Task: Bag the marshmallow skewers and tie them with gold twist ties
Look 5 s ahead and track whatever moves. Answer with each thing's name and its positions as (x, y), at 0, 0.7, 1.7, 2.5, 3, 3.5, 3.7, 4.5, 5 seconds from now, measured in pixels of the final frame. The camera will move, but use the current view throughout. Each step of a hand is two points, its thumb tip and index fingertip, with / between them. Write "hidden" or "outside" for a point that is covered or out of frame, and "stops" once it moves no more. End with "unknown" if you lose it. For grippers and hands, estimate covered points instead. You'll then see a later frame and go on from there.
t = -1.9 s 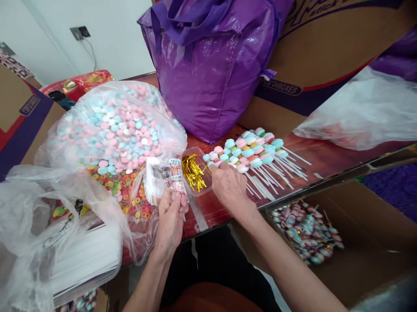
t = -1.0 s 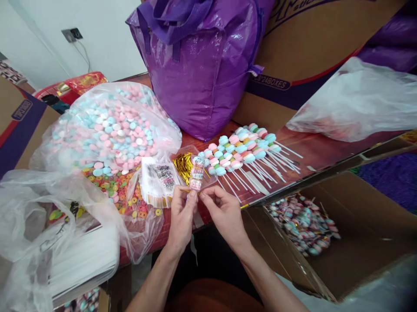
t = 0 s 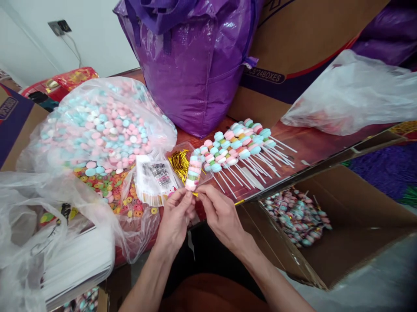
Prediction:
marshmallow skewer in printed bag: (194, 171) (191, 231) hidden hidden hidden hidden hidden hidden hidden
clear printed candy bag: hidden (161, 177) (166, 185) (197, 202) (200, 197) (198, 200) (196, 197) (179, 182) (184, 189)
pastel marshmallow skewer: hidden hidden hidden hidden (212, 157) (212, 157) (212, 157) (218, 165) (200, 165)
left hand: (195, 193)/(194, 193) (178, 190)/(195, 203) (171, 184)/(170, 188) (193, 195)/(195, 193) (197, 197)/(194, 200) (187, 193)/(190, 204) (185, 188)/(187, 198) (167, 176)/(168, 181) (177, 184)/(178, 188)
right hand: (204, 196)/(193, 196) (203, 197)/(202, 205) (208, 209)/(203, 205) (211, 200)/(212, 211) (220, 196)/(225, 213) (220, 196)/(227, 217) (223, 190)/(229, 212) (230, 190)/(225, 194) (209, 187)/(207, 191)

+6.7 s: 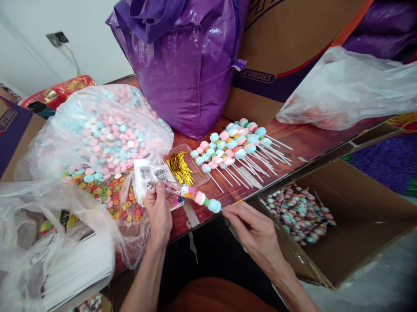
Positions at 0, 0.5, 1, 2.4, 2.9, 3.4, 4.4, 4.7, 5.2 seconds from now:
clear printed candy bag: (171, 188) (173, 189) (172, 189) (171, 183) (179, 184) (180, 186) (148, 185) (156, 180) (165, 175)
pastel marshmallow skewer: (201, 198) (200, 199) (195, 199) (193, 199) (186, 192) (182, 188) (149, 188) (156, 182) (165, 176)
left hand: (163, 181)/(166, 184) (165, 179)/(167, 183) (162, 181)/(166, 185) (181, 186)/(182, 185) (185, 187)/(188, 188) (190, 191)/(194, 194) (155, 200)/(154, 212) (161, 198)/(158, 206) (166, 190)/(163, 193)
right hand: (226, 212)/(221, 215) (228, 210)/(221, 213) (222, 213)/(214, 216) (213, 212)/(214, 225) (201, 207)/(206, 223) (202, 208)/(202, 218) (189, 186)/(187, 193) (194, 168)/(191, 169) (199, 172)/(193, 173)

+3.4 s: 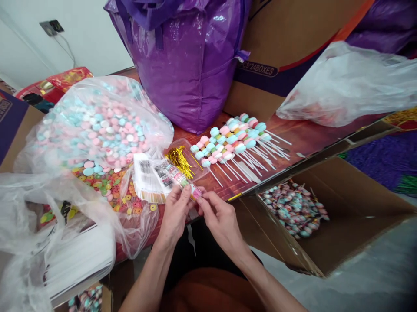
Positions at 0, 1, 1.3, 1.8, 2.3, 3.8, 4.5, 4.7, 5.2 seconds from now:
clear printed candy bag: (180, 179) (149, 178) (157, 173) (166, 168) (184, 168) (192, 172) (177, 187) (211, 194) hidden
pastel marshmallow skewer: (182, 181) (150, 180) (157, 175) (166, 169) (184, 169) (192, 173) (178, 188) (211, 194) hidden
gold twist tie: hidden hidden hidden (195, 165) (181, 188) (199, 201) (201, 212) (230, 216) hidden
left hand: (191, 184)/(194, 187) (156, 192)/(155, 204) (162, 190)/(159, 199) (168, 183)/(164, 186) unknown
right hand: (202, 201)/(202, 211) (190, 179)/(188, 186) (195, 163)/(192, 164) (200, 165)/(194, 166) (180, 187)/(187, 194) (200, 198)/(190, 199) (203, 214)/(195, 215) (240, 218)/(236, 216) (216, 209)/(216, 202)

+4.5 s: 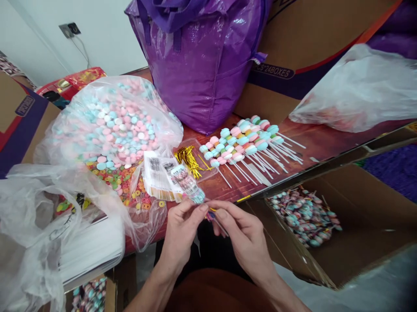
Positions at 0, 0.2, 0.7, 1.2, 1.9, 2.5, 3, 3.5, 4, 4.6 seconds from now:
clear printed candy bag: (188, 184) (221, 193) hidden hidden hidden hidden hidden hidden hidden hidden
pastel marshmallow skewer: (189, 185) (221, 193) hidden hidden hidden hidden hidden hidden hidden hidden
gold twist tie: (212, 210) (240, 216) hidden hidden hidden hidden hidden hidden hidden hidden
clear printed candy bag: hidden (172, 173) (175, 177) (190, 193) (194, 194) (200, 195) (178, 178) (172, 171) (181, 179) (192, 184)
pastel marshmallow skewer: hidden hidden hidden (209, 154) (209, 154) (209, 154) (209, 154) (221, 170) (207, 192) (196, 187)
left hand: (208, 205)/(213, 212) (205, 200)/(207, 198) (179, 184)/(178, 189) (198, 192)/(196, 191) (197, 192)/(196, 199) (196, 192)/(191, 198) (169, 172)/(168, 179) (164, 170)/(166, 176) (177, 171)/(174, 177) (191, 179)/(192, 179)
right hand: (214, 211)/(206, 212) (250, 218)/(246, 215) (226, 208)/(225, 201) (206, 188)/(204, 197) (215, 195)/(222, 214) (218, 193)/(230, 212) (222, 171)/(218, 173) (245, 193)/(240, 197) (240, 204)/(236, 211) (213, 198)/(207, 204)

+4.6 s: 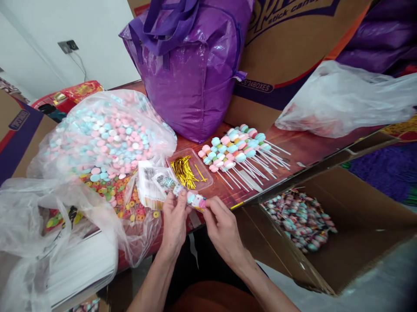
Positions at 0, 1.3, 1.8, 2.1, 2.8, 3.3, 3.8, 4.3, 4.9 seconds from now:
clear printed candy bag: (184, 194) (165, 184) (175, 176) (190, 179) (201, 187) (200, 184) (197, 179) (197, 213) (321, 190)
pastel marshmallow skewer: (189, 197) (165, 186) (175, 178) (189, 180) (200, 188) (199, 185) (196, 180) (197, 211) (319, 191)
gold twist tie: hidden hidden (195, 191) (190, 200) (195, 211) (197, 207) (202, 206) (199, 216) (305, 209)
left hand: (184, 188)/(186, 188) (171, 200)/(170, 203) (175, 192)/(174, 194) unknown
right hand: (206, 206)/(201, 213) (206, 174)/(203, 178) (199, 186)/(197, 192) (192, 201)/(193, 208) (198, 204)/(197, 208) (201, 204)/(201, 212) (204, 205)/(196, 206) (206, 211)/(203, 222) (289, 219)/(271, 215)

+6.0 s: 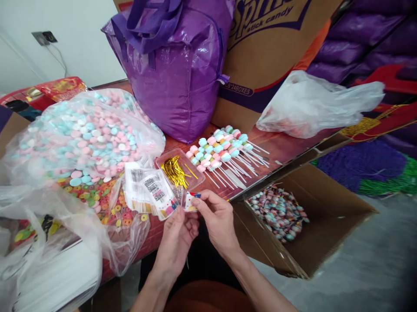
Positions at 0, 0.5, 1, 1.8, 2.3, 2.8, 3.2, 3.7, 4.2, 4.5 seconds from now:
clear printed candy bag: (181, 203) (183, 200) (174, 191) (164, 184) (161, 188) (161, 189) (163, 193) (165, 192) stops
pastel marshmallow skewer: (195, 161) (195, 161) (195, 161) (202, 192) (205, 192) (200, 200) (197, 206) (192, 203) (191, 202) (185, 202)
left hand: (182, 205)/(190, 210) (181, 194)/(181, 199) (167, 185)/(166, 191) (158, 181)/(160, 185) (156, 184)/(155, 188) (159, 184)/(159, 187) (161, 186)/(162, 188) (164, 188)/(163, 186) (167, 188)/(168, 190) (172, 189)/(170, 191)
right hand: (193, 198)/(195, 206) (203, 194)/(209, 212) (215, 173)/(213, 176) (230, 213)/(224, 211) (233, 212)/(227, 210) (232, 215)/(224, 214) (227, 214)/(221, 216) (218, 215)/(215, 219) (217, 215)/(213, 221) (210, 219)/(203, 220)

